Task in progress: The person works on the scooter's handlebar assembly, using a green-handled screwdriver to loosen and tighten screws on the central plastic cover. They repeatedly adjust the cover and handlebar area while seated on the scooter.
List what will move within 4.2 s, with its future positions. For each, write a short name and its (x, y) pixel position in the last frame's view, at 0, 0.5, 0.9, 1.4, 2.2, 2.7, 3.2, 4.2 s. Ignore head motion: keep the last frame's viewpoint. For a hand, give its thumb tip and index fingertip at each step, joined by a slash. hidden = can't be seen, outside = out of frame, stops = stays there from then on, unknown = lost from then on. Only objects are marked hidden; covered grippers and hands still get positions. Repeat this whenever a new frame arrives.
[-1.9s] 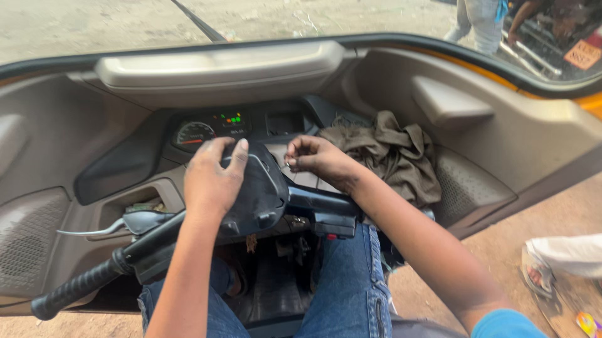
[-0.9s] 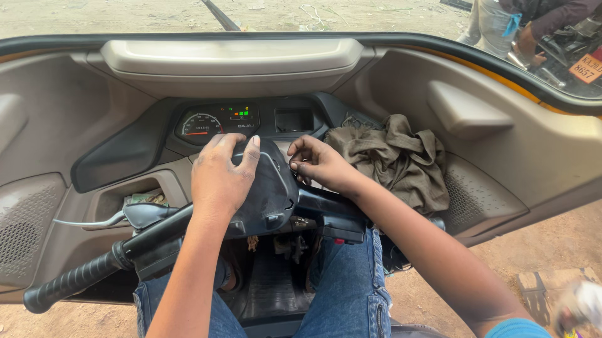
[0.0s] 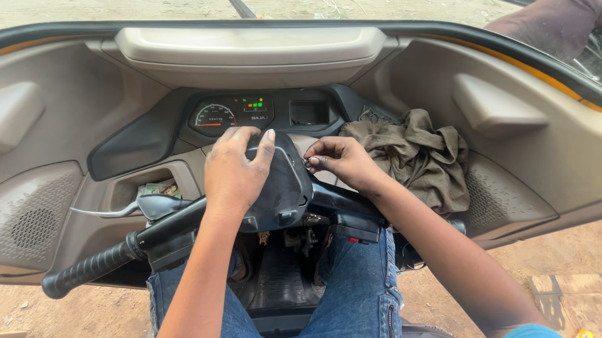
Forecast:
left hand: (270, 134)/(257, 136) (270, 135)/(257, 137) (272, 134)/(258, 136) (277, 135)/(259, 135) (297, 168)/(258, 126) (286, 159)/(250, 129) stops
right hand: (311, 161)/(307, 158) (313, 165)/(309, 161) (313, 163)/(309, 161) (312, 164)/(309, 164) (313, 167)/(312, 167) (308, 165)/(307, 163) (307, 164)/(305, 163) (303, 158)/(310, 176)

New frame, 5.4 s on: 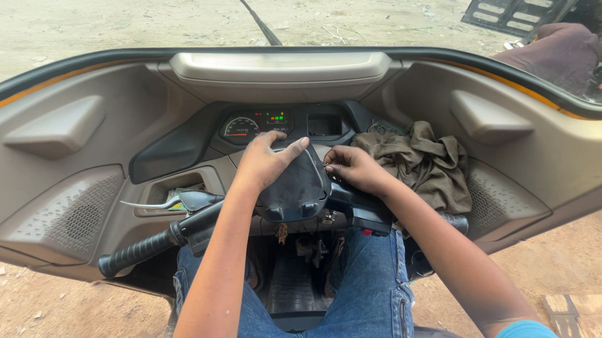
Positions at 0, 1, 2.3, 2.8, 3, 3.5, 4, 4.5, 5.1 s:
left hand: (306, 143)/(282, 137) (305, 146)/(280, 137) (306, 143)/(282, 136) (306, 143)/(282, 135) (305, 143)/(281, 135) (301, 128)/(271, 110) (335, 209)/(327, 211) (339, 200)/(338, 185) (340, 198)/(335, 178)

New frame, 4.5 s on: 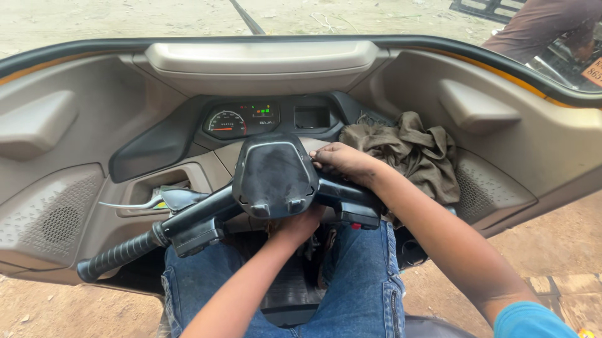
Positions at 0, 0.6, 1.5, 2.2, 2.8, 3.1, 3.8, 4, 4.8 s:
left hand: (323, 196)/(323, 180) (325, 194)/(319, 173) (326, 209)/(315, 203) (289, 137)/(272, 131) (288, 138)/(272, 138) (288, 139)/(272, 136) (288, 139)/(271, 139) (286, 140)/(270, 133) (258, 136)/(235, 130)
right hand: (310, 154)/(317, 168) (314, 164)/(313, 158) (307, 152)/(312, 166) (312, 159)/(316, 168) (310, 160)/(310, 157) (312, 159)/(312, 159) (311, 159)/(314, 164) (310, 155)/(314, 162) (310, 133)/(296, 125)

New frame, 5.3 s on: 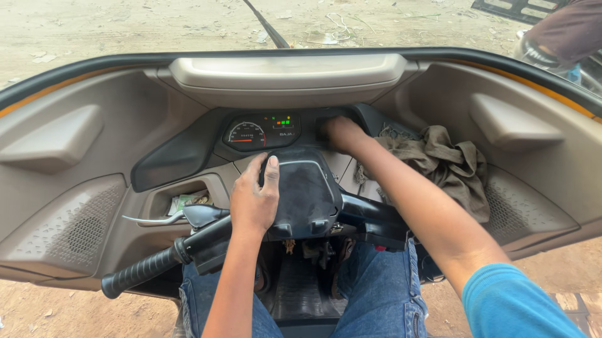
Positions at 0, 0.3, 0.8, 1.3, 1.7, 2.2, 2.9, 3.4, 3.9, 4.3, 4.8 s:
black plastic handlebar cover: (298, 192) (299, 193) (300, 189) (296, 186) (297, 182) (295, 187) (293, 195) (293, 193) (287, 192) (282, 195) (284, 183)
black handlebar with grips: (296, 206) (296, 206) (296, 206) (296, 206) (296, 206) (296, 206) (295, 210) (296, 208) (286, 200) (279, 205) (274, 198)
small metal screw: hidden hidden hidden hidden (336, 137) hidden hidden hidden hidden hidden (313, 156)
left hand: (275, 159)/(265, 154) (276, 159)/(265, 155) (274, 159)/(263, 154) (275, 157)/(263, 152) (278, 157)/(265, 150) (275, 158)/(261, 150) (120, 257)/(127, 258) (123, 173)/(126, 179) (135, 126)/(135, 129) (159, 162)/(120, 153) (283, 142)/(263, 149)
right hand: (332, 141)/(326, 136) (334, 144)/(322, 137) (340, 150)/(324, 139) (344, 143)/(328, 138) (341, 138)/(334, 134) (342, 135)/(340, 131) (421, 220)/(417, 230) (403, 259)/(397, 264) (373, 241)/(374, 251) (361, 200)/(356, 203) (319, 149)/(316, 145)

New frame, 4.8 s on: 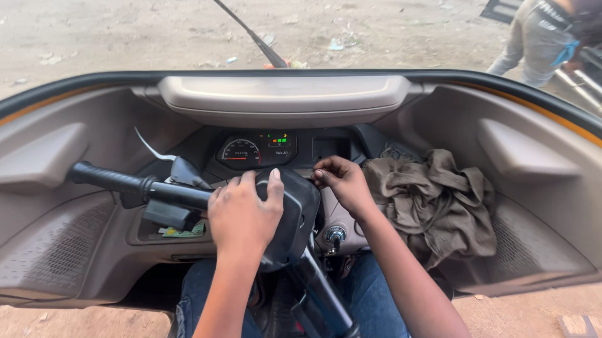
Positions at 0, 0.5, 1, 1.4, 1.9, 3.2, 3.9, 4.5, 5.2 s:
black plastic handlebar cover: (277, 218) (290, 205) (292, 197) (293, 196) (291, 199) (289, 210) stops
small metal screw: (311, 179) (300, 177) (299, 174) (300, 174) (298, 174) (301, 172) (302, 174) stops
left hand: (274, 175)/(254, 179) (274, 174)/(256, 174) (271, 176)/(256, 171) (272, 176)/(256, 171) (278, 178)/(263, 170) stops
right hand: (319, 172)/(315, 167) (305, 174)/(302, 171) (304, 175)/(303, 174) (304, 175)/(305, 175) (303, 176)/(305, 177) (304, 175)/(305, 173) (297, 173)/(304, 175) (305, 174)/(306, 174) (304, 178)/(304, 177)

